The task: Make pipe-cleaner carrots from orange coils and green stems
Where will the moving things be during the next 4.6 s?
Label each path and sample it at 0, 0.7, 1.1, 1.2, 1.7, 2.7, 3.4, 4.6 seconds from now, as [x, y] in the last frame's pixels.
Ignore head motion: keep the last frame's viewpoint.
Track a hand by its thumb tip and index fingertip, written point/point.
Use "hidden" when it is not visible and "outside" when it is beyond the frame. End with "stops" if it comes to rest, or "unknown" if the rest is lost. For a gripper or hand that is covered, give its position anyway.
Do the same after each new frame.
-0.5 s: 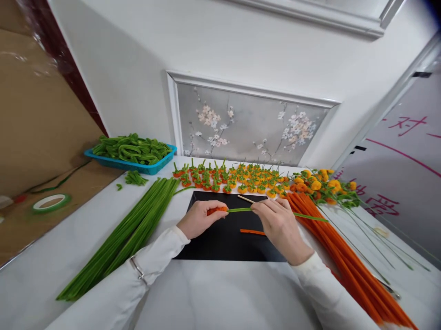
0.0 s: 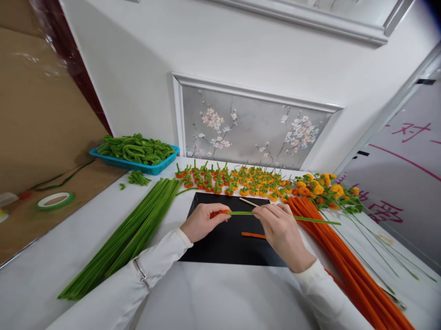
orange pipe-cleaner coil: [219, 213] [222, 215] [227, 217] [228, 215] [228, 214] [234, 214] [235, 217] [236, 221]
green pipe cleaner: [281, 216] [284, 216] [278, 218] [279, 217] [278, 218] [272, 218] [265, 219] [257, 221]
left hand: [228, 214]/[232, 215] [231, 216]/[234, 217] [236, 227]/[238, 213] [234, 224]/[236, 210] [230, 217]/[233, 216] [232, 217]/[235, 213] [235, 221]/[238, 216] [235, 223]/[239, 221]

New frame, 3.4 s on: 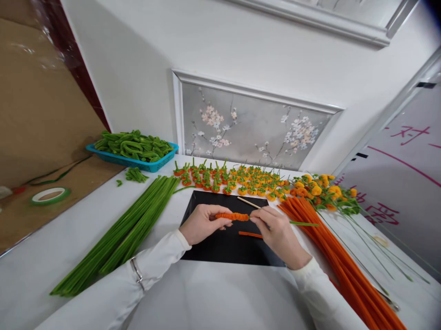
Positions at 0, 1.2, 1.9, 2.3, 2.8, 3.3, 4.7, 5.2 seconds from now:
orange pipe-cleaner coil: [232, 216] [233, 220] [235, 218] [231, 232] [232, 235] [232, 235] [239, 241] [239, 237]
green pipe cleaner: [262, 219] [254, 220] [254, 216] [249, 219] [244, 223] [244, 225] [250, 223] [252, 221]
left hand: [232, 220]/[235, 216] [231, 222]/[236, 220] [230, 221]/[234, 207] [230, 233]/[236, 220] [236, 236]/[241, 217] [237, 227]/[240, 217] [245, 237]/[242, 246] [244, 224]/[247, 238]
right hand: [255, 216]/[250, 220] [253, 219]/[247, 217] [258, 216]/[252, 218] [254, 218]/[247, 220] [245, 229]/[235, 224] [247, 224]/[237, 225] [253, 223]/[245, 224] [256, 220]/[247, 221]

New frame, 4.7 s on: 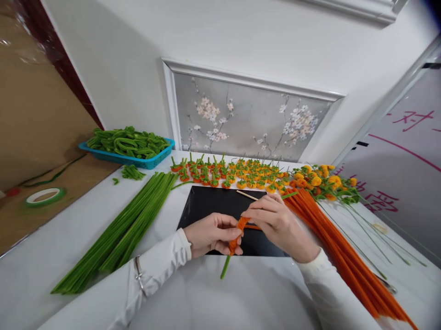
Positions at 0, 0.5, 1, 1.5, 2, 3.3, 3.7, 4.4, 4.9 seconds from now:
orange pipe-cleaner coil: [237, 235] [237, 230] [237, 234] [237, 236] [238, 233] [225, 194] [222, 191] [225, 192] [227, 196]
green pipe cleaner: [248, 216] [250, 214] [249, 217] [248, 218] [249, 214] [239, 197] [237, 200] [240, 200] [242, 198]
left hand: [244, 231]/[241, 239] [242, 218]/[246, 231] [243, 224]/[247, 232] [243, 226]/[244, 237] [243, 222]/[246, 232] [223, 207]/[222, 189] [221, 201]/[217, 186] [225, 202]/[220, 188] [229, 205]/[224, 190]
right hand: [251, 216]/[243, 217] [254, 213]/[246, 214] [252, 216]/[243, 217] [251, 217]/[243, 219] [251, 216]/[243, 211] [249, 219]/[247, 227] [248, 225]/[249, 234] [249, 226]/[253, 235] [242, 218]/[239, 225]

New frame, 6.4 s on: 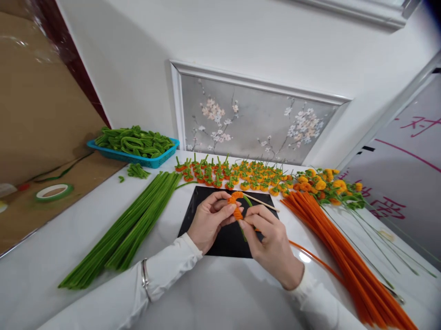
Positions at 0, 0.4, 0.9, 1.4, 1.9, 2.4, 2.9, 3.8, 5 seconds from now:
orange pipe-cleaner coil: [234, 202] [235, 202] [238, 201] [240, 208] [238, 214] [235, 215] [235, 212] [239, 216] [243, 205]
green pipe cleaner: [247, 201] [249, 200] [252, 196] [246, 207] [241, 226] [239, 235] [239, 236] [244, 238] [258, 198]
left hand: [235, 204]/[229, 197] [235, 206]/[229, 197] [240, 210]/[234, 202] [242, 222]/[240, 185] [239, 217]/[244, 213] [243, 222]/[245, 219] [244, 217]/[246, 215] [247, 225]/[246, 210] [248, 220]/[247, 212]
right hand: [246, 222]/[243, 231] [250, 224]/[246, 231] [250, 221]/[244, 226] [252, 221]/[249, 229] [257, 219]/[259, 232] [254, 221]/[262, 237] [257, 219]/[260, 235] [257, 222]/[261, 237] [256, 224]/[253, 227]

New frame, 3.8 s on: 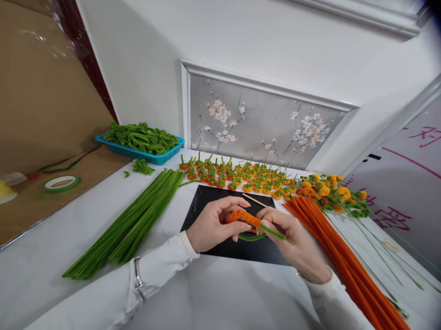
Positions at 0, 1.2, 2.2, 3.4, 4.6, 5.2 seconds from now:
orange pipe-cleaner coil: [243, 216] [246, 206] [250, 234] [235, 225] [241, 225] [249, 217]
green pipe cleaner: [247, 238] [263, 200] [245, 262] [247, 222] [254, 221] [260, 218]
left hand: [251, 226]/[250, 211] [251, 221]/[250, 213] [255, 224]/[250, 239] [250, 235]/[249, 233] [247, 215]/[245, 222] [248, 214]/[251, 224]
right hand: [261, 223]/[264, 239] [259, 226]/[256, 228] [251, 221]/[250, 225] [249, 223]/[243, 219] [247, 228]/[244, 217] [249, 223]/[248, 213]

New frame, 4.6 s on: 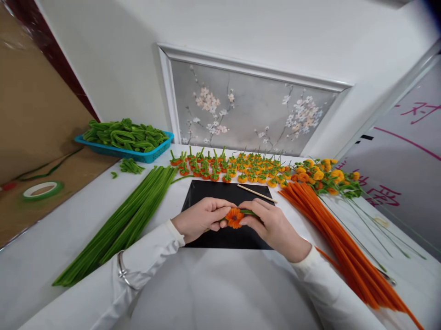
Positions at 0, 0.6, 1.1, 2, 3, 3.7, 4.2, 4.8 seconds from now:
orange pipe-cleaner coil: [234, 218] [242, 209] [241, 209] [246, 208] [229, 227] [231, 220] stops
green pipe cleaner: [247, 213] [253, 209] [252, 210] [262, 210] [239, 221] [248, 215] stops
left hand: [239, 208]/[239, 214] [240, 206]/[244, 216] [234, 215]/[241, 200] [235, 203]/[244, 195] [240, 221]/[239, 221] [239, 219]/[233, 215] [240, 216]/[237, 215] [238, 218]/[239, 216]
right hand: [241, 221]/[237, 210] [242, 215]/[241, 205] [239, 217]/[243, 209] [243, 218]/[259, 216] [243, 220]/[245, 230] [240, 217]/[239, 222] [240, 219]/[237, 214] [237, 221]/[240, 211]

